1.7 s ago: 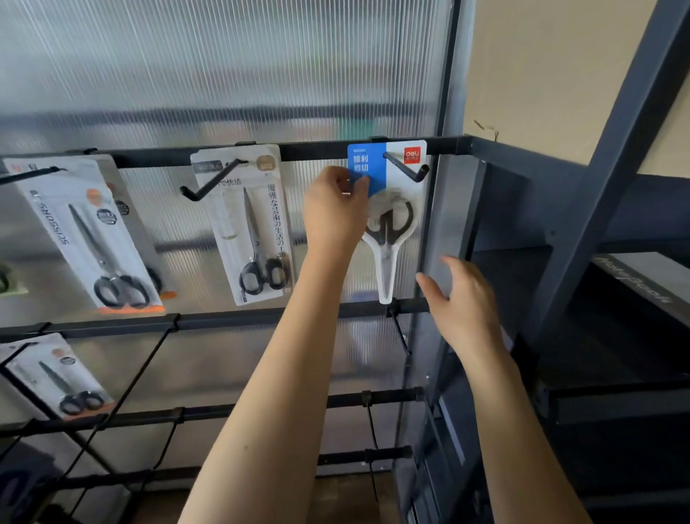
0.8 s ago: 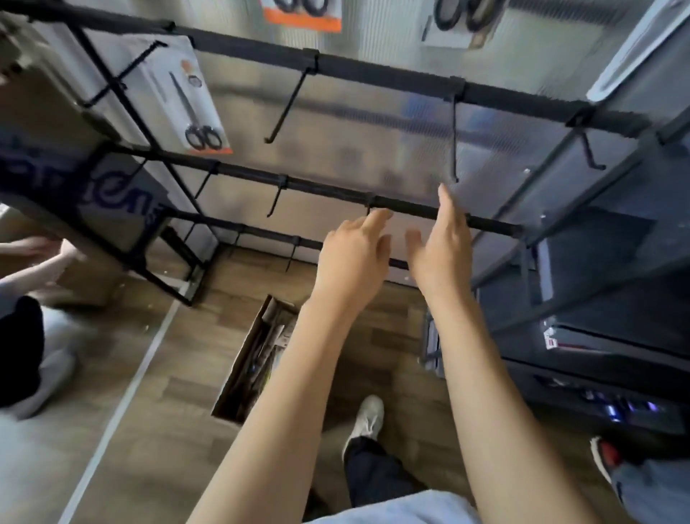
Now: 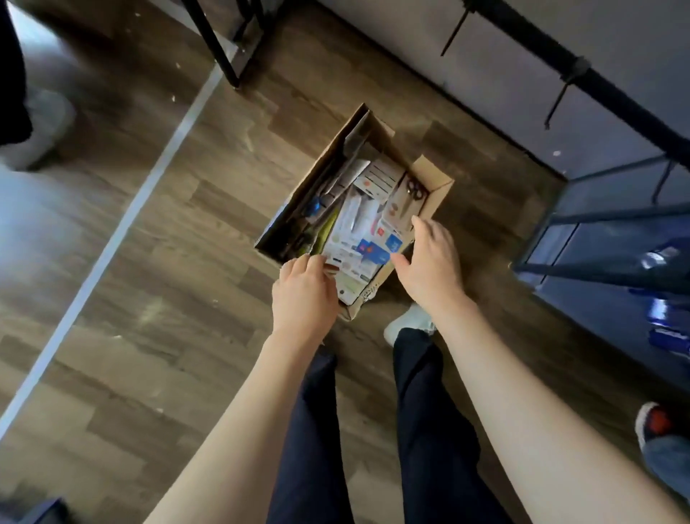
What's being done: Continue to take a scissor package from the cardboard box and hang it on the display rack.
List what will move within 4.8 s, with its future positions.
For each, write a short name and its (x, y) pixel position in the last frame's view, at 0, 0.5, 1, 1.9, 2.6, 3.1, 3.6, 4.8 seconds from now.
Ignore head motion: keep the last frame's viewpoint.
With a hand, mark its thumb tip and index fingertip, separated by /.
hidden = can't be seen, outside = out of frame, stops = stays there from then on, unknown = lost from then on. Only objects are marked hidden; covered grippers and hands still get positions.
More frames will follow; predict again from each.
white-and-orange scissors package: hidden hidden hidden (403, 189) (404, 201) (413, 181) (548, 10) hidden
cream scissors package with Japanese text: hidden (346, 224) (346, 224) (352, 214) (358, 214) (351, 172) (288, 39) hidden
left hand: (327, 276)/(318, 255) (323, 261)/(317, 255) (336, 237)/(328, 232) (339, 238)/(343, 222) (344, 215)/(344, 200) (365, 165)/(357, 158) outside unknown
right hand: (396, 249)/(418, 209) (394, 261)/(397, 246) (402, 219)/(396, 213) (395, 213)/(385, 205) (446, 234)/(435, 229) (462, 160)/(446, 157) outside unknown

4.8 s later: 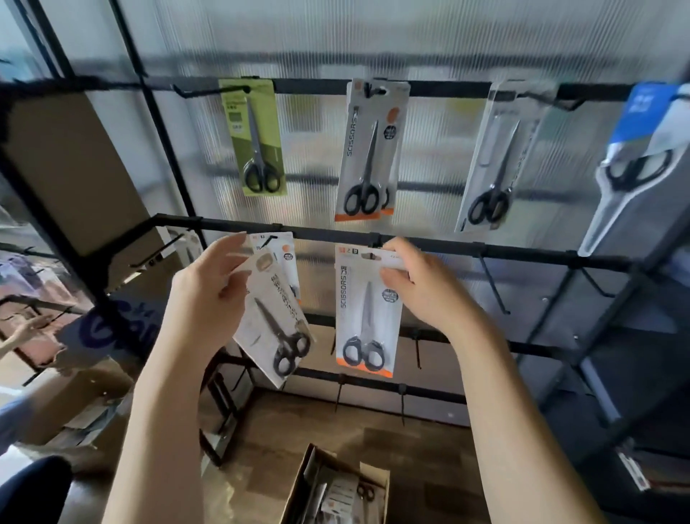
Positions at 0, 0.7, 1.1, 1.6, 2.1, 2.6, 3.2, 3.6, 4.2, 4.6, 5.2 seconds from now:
white-and-orange scissors package: (368, 310) (365, 174) (364, 187) (374, 162) (360, 168) (360, 168) (360, 168) (360, 168) (350, 129) (349, 116) (366, 142)
cream scissors package with Japanese text: (270, 319) (310, 296) (321, 297) (338, 286) (453, 221) (554, 193) (533, 182) (518, 168) (516, 161) stops
left hand: (238, 269)/(246, 232) (267, 206)/(256, 189) (283, 211)/(261, 173) (323, 200)/(320, 185) (454, 131)/(459, 143) (558, 101)/(561, 123) (534, 98)/(530, 123) (513, 94)/(518, 109) (424, 140)/(389, 103) (414, 142)/(387, 75) (408, 154)/(386, 111)
right hand: (382, 266)/(378, 256) (392, 89)/(391, 103) (383, 94)/(386, 117) (398, 109)/(399, 118) (544, 176)/(541, 173) (637, 184)/(632, 178) (594, 206)/(595, 197) (593, 203)/(594, 194) (537, 206)/(535, 200) (522, 216)/(519, 206) (502, 248)/(506, 237)

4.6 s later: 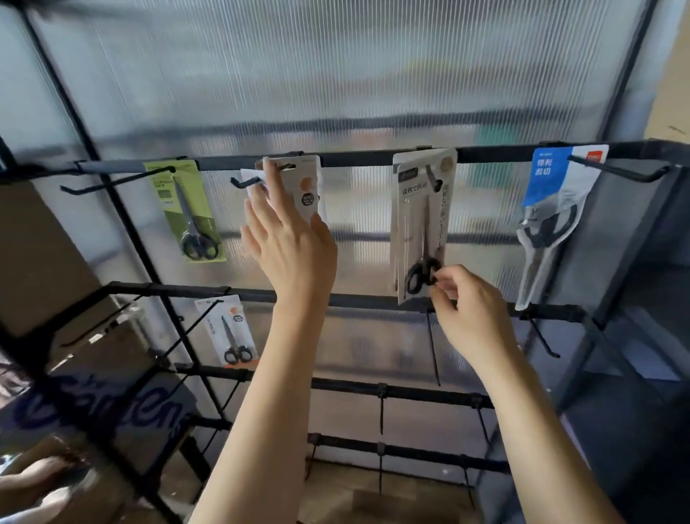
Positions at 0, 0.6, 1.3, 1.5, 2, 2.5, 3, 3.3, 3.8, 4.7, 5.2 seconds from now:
white-and-orange scissors package: (257, 194) (293, 211) (309, 223) stops
left hand: (310, 220)/(261, 166) (307, 231)/(283, 191) outside/(286, 491) outside outside outside outside outside outside outside outside
right hand: (434, 285)/(435, 273) (406, 326)/(413, 311) outside/(367, 517) outside outside outside outside outside outside outside outside

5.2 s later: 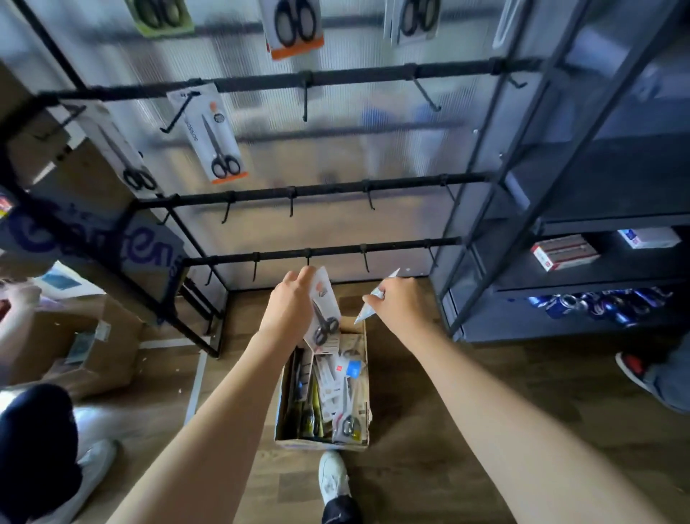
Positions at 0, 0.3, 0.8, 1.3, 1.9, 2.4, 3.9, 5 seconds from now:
white-and-orange scissors package: (322, 311) (330, 286) (340, 206) (311, 134) (279, 47) outside outside outside
white-and-orange scissors package: (375, 298) (371, 289) (390, 220) (386, 169) (363, 82) (360, 41) (350, 21) outside
left hand: (302, 287)/(314, 266) (302, 258)/(305, 243) (317, 150)/(312, 141) (280, 71)/(286, 62) outside outside outside outside
right hand: (368, 291)/(380, 290) (389, 255)/(391, 276) (404, 178)/(414, 189) (398, 122)/(401, 119) (387, 15)/(377, 14) outside outside outside

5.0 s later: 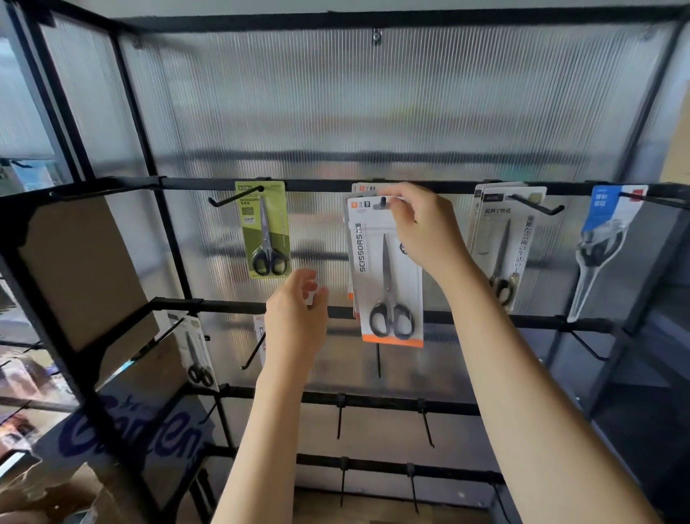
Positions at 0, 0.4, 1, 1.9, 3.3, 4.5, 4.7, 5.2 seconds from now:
white-and-orange scissors package: (386, 270) (370, 259) (378, 260) stops
left hand: (319, 285)/(314, 269) (322, 294)/(318, 280) (375, 451)/(367, 427) outside outside outside outside outside
right hand: (398, 198)/(377, 190) (394, 202)/(388, 182) (416, 427)/(432, 405) outside outside outside outside outside

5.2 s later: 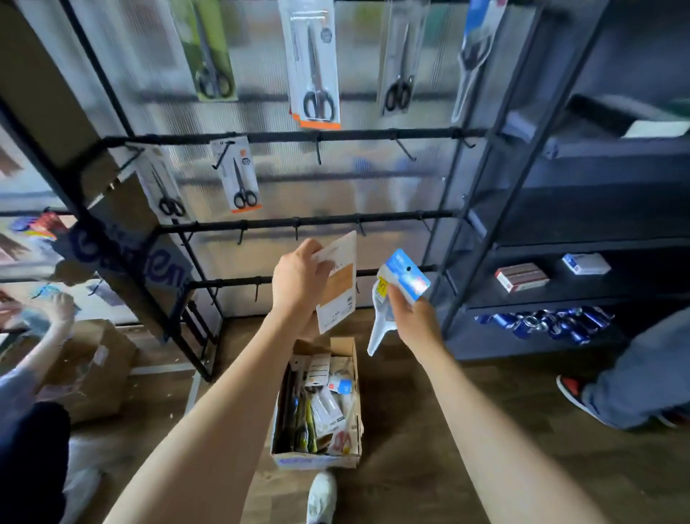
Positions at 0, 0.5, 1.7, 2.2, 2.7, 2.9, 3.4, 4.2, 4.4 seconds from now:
cream scissors package with Japanese text: (336, 281) (346, 261) (358, 179) (414, 130) (436, 114) (440, 113) (442, 114) (430, 110) (425, 109)
blue Deli scissors package with yellow sticker: (390, 297) (390, 225) (400, 130) (461, 88) (508, 45) (515, 40) (525, 29) (493, 42) (490, 41)
left hand: (328, 256)/(320, 247) (320, 210)/(323, 228) (375, 110)/(361, 122) (405, 81)/(410, 65) (434, 58)/(434, 64) (440, 55)/(439, 62) (440, 59)/(441, 66) (423, 59)/(432, 59) (419, 57)/(427, 59)
right hand: (392, 286)/(394, 297) (392, 219)/(399, 218) (401, 128)/(403, 127) (464, 78)/(463, 75) (518, 20)/(516, 19) (528, 7)/(525, 8) outside (500, 6)/(498, 10) (498, 5)/(495, 12)

